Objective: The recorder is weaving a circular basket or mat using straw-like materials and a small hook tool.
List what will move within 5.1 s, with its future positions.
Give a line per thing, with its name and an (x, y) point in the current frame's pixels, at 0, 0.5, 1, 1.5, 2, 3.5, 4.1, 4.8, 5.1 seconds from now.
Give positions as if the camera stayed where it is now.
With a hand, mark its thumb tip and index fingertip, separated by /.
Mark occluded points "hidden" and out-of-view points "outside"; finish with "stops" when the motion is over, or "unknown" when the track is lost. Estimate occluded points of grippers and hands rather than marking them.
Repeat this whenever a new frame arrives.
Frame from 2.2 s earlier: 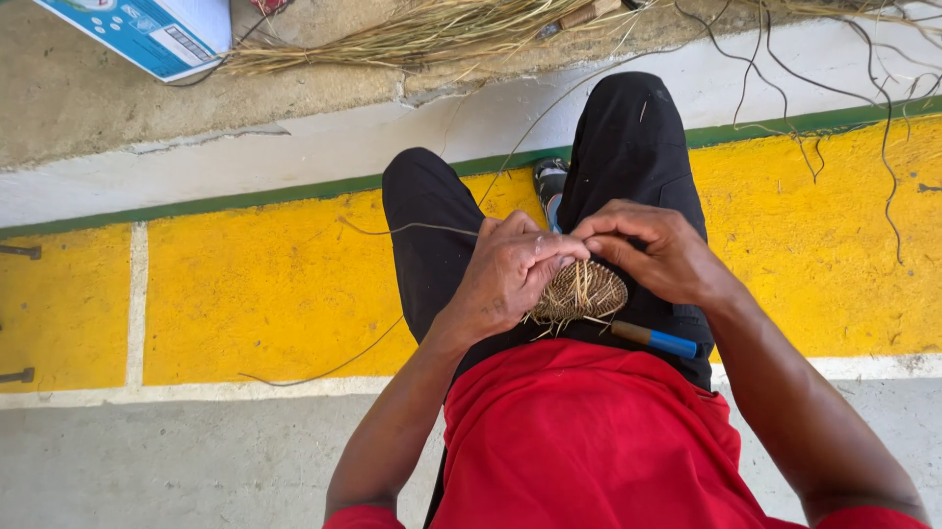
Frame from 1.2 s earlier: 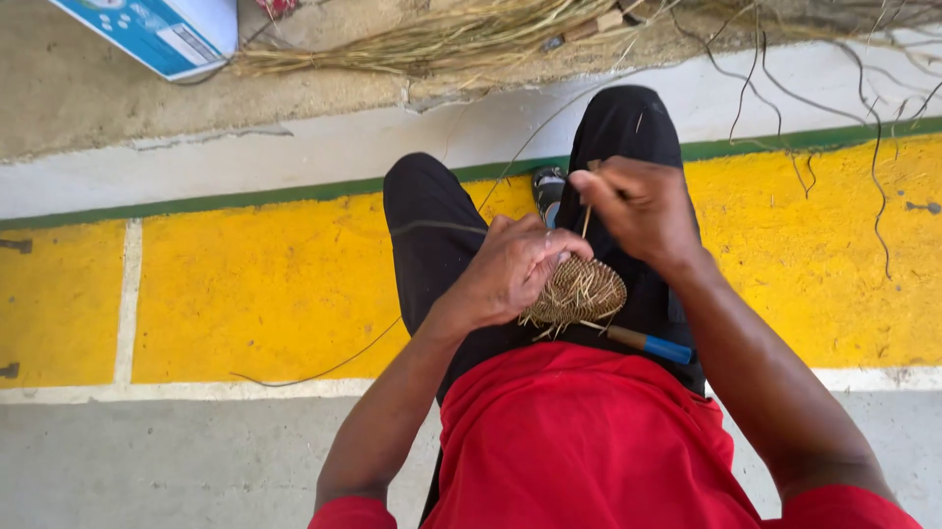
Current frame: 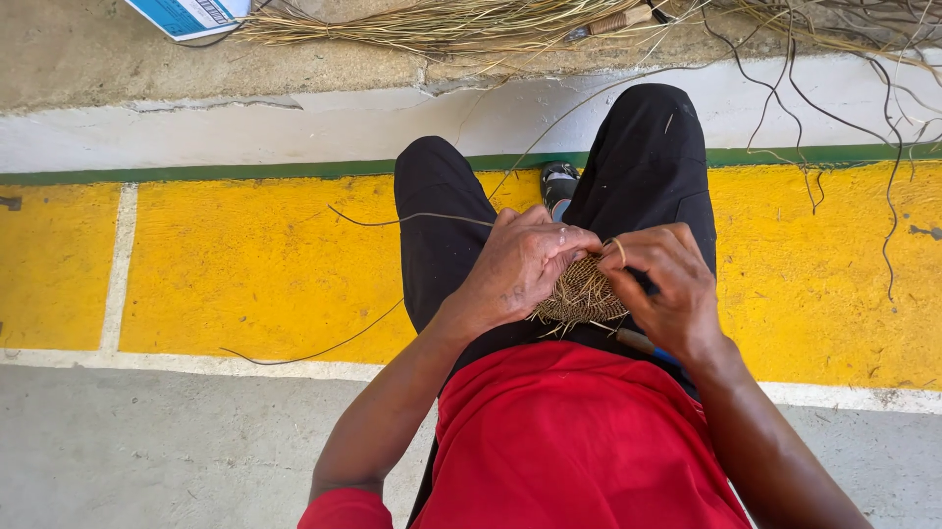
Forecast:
small round woven straw mat: (580, 289) (592, 295) (591, 294) (596, 306) (567, 324) (557, 319) (551, 320) (564, 326) (563, 329)
left hand: (567, 259)/(596, 245) (581, 268)/(605, 257) (586, 263)/(595, 256) (565, 286)/(583, 279) (554, 365)/(540, 345) (525, 339)/(522, 330) (553, 342)/(515, 336) (560, 367)/(531, 337) (572, 368)/(553, 346)
right hand: (604, 268)/(608, 259) (604, 254)/(598, 243) (605, 238)/(600, 236) (591, 228)/(616, 236) (607, 365)/(610, 345) (610, 357)/(586, 342) (615, 353)/(591, 341) (600, 365)/(605, 319) (592, 373)/(604, 335)

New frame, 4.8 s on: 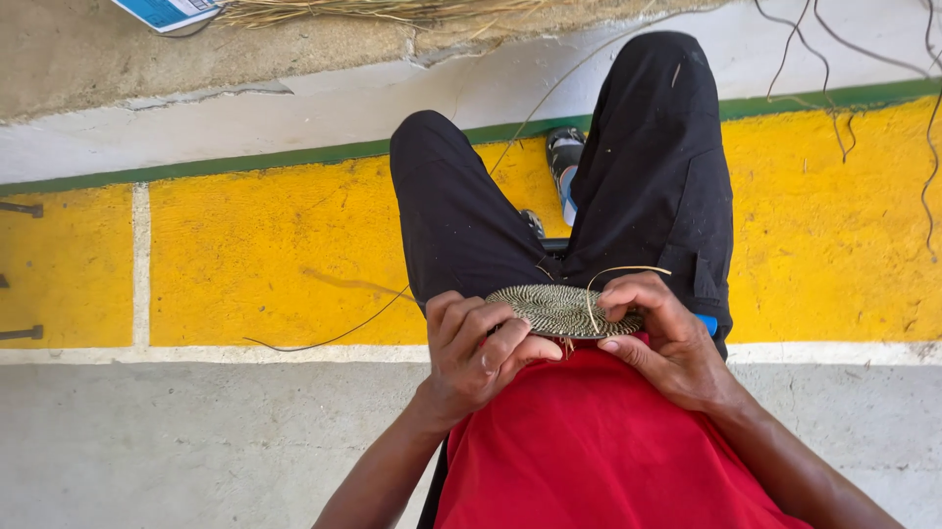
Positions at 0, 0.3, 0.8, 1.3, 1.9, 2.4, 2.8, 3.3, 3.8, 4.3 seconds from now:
small round woven straw mat: (562, 312) (562, 314) (551, 305) (572, 306) (595, 280) (587, 271) (587, 271) (593, 283) stops
left hand: (560, 355)/(526, 328) (573, 354)/(550, 336) (578, 349)/(538, 343) (571, 335)/(579, 316) (567, 265)/(608, 245) (571, 243)/(609, 230) (571, 248)/(614, 232) (569, 265)/(616, 249) (563, 266)/(615, 254) (585, 260)/(590, 252)
right hand: (604, 348)/(606, 301) (596, 357)/(605, 318) (603, 350)/(592, 335) (609, 299)/(600, 287) (690, 273)/(672, 271) (619, 272)/(629, 261) (616, 266)/(626, 255) (636, 229)/(628, 224) (617, 226)/(613, 226) (621, 215)/(619, 235)

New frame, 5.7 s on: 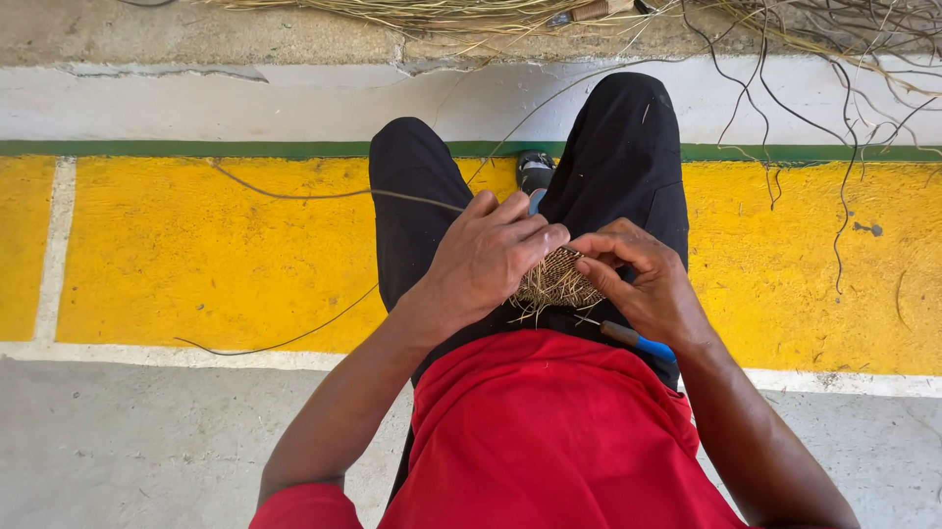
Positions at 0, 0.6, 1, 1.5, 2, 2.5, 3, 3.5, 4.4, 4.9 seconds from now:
small round woven straw mat: (556, 279) (564, 277) (541, 240) (571, 264) (570, 265) (582, 266) (572, 264) (575, 264) (574, 258) (564, 241)
blue-handled hook tool: (637, 341) (637, 341) (633, 329) (629, 318) (616, 292) (625, 308) (622, 318) (599, 304) stops
left hand: (546, 250)/(563, 229) (559, 250)/(563, 243) (524, 201)/(515, 201) (564, 232)/(566, 228) (569, 235)/(571, 231) (574, 251)/(577, 242) (561, 230)/(565, 229) (578, 232)/(582, 228) (571, 230)/(571, 229) (559, 214)/(559, 217)
right hand: (579, 268)/(573, 248) (576, 255)/(583, 242) (602, 282)/(605, 282) (619, 337)/(635, 306) (601, 305)/(610, 263) (603, 307)/(612, 267) (604, 326)/(603, 280) (599, 255)/(612, 229) (608, 148)/(612, 141) (625, 83)/(626, 84)

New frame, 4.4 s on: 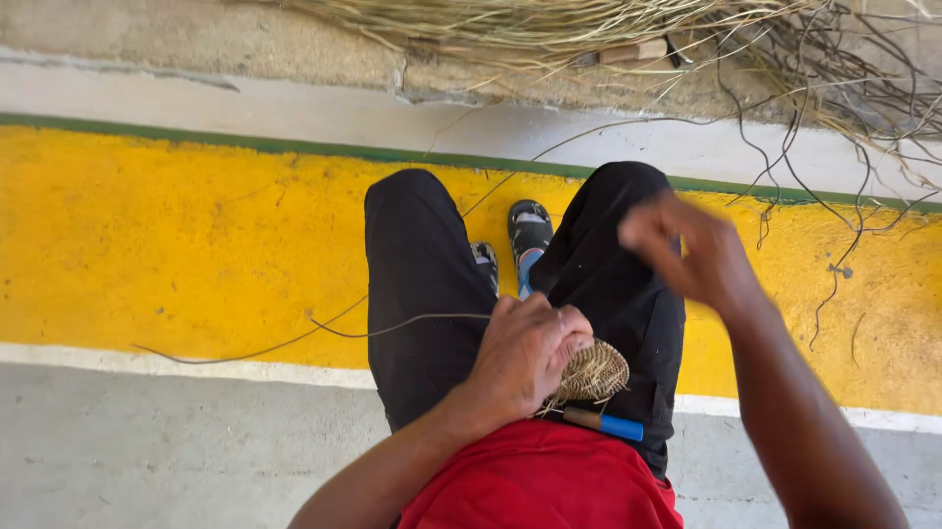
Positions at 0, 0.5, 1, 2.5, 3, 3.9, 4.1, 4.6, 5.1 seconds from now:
small round woven straw mat: (586, 370) (577, 354) (588, 362) (580, 389) (580, 394) (583, 385) (582, 386) (572, 386) (572, 384)
long pale straw strand: hidden hidden hidden (620, 375) (694, 321) (929, 350) (696, 459) (687, 496) (673, 480)
left hand: (584, 336)/(584, 337) (573, 322)/(572, 323) (593, 332)/(597, 308) (583, 335)/(575, 331) (584, 362)/(581, 351) (584, 348)/(583, 341) (585, 350)/(582, 344) (579, 348)/(575, 340) (579, 352)/(581, 346)
right hand: (626, 235)/(631, 226) (639, 126)/(640, 126) unknown

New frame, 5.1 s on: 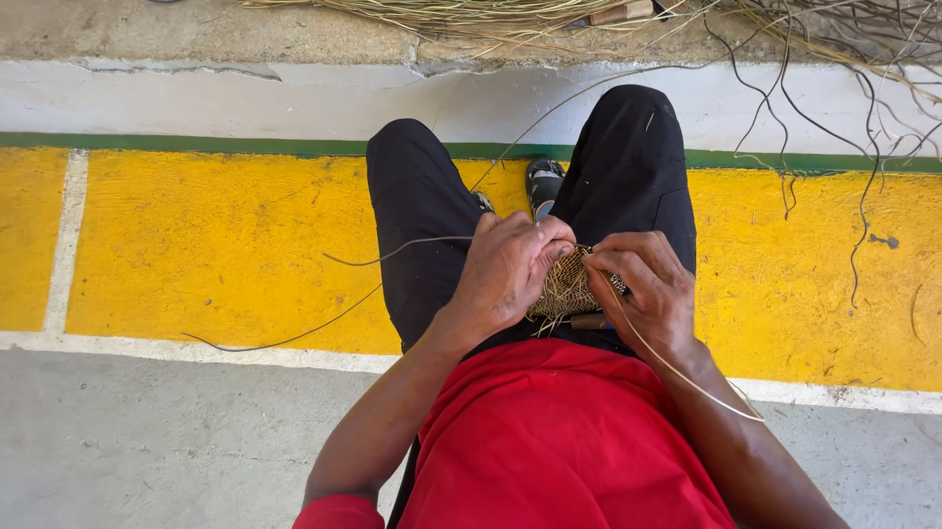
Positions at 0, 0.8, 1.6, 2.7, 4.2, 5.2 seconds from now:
small round woven straw mat: (565, 282) (557, 308) (579, 320) (536, 261) (548, 274) (562, 311)
long pale straw strand: (662, 360) (668, 401) (575, 324) (518, 225) (528, 247) (558, 304)
wooden-handled knife: (615, 13) (615, 13) (615, 13) outside (585, 11) outside
left hand: (568, 249)/(571, 245) (556, 287)/(561, 280) (582, 297)/(577, 295) (523, 230)/(524, 266) (545, 283)/(513, 282) (552, 322)/(540, 302)
right hand: (588, 270)/(593, 260) (580, 304)/(584, 294) (720, 27)/(711, 54) outside (583, 37)/(583, 22) (554, 252)/(549, 274)

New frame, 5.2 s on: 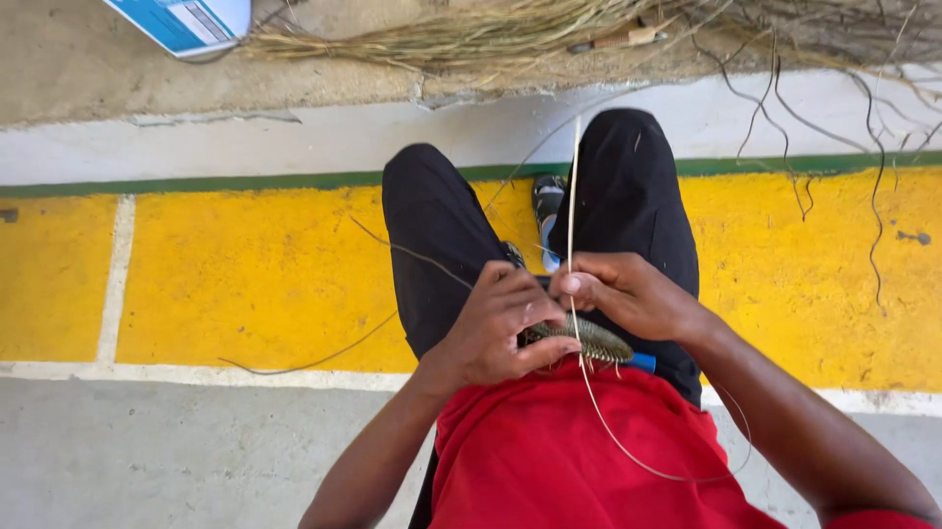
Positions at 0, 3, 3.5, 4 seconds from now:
small round woven straw mat: (580, 338) (581, 292) (584, 294) (576, 276)
long pale straw strand: (577, 331) (732, 179) (594, 264) (662, 252)
left hand: (570, 349)/(558, 330) (587, 274)/(579, 264) (584, 259)/(583, 254) (575, 223)/(565, 236)

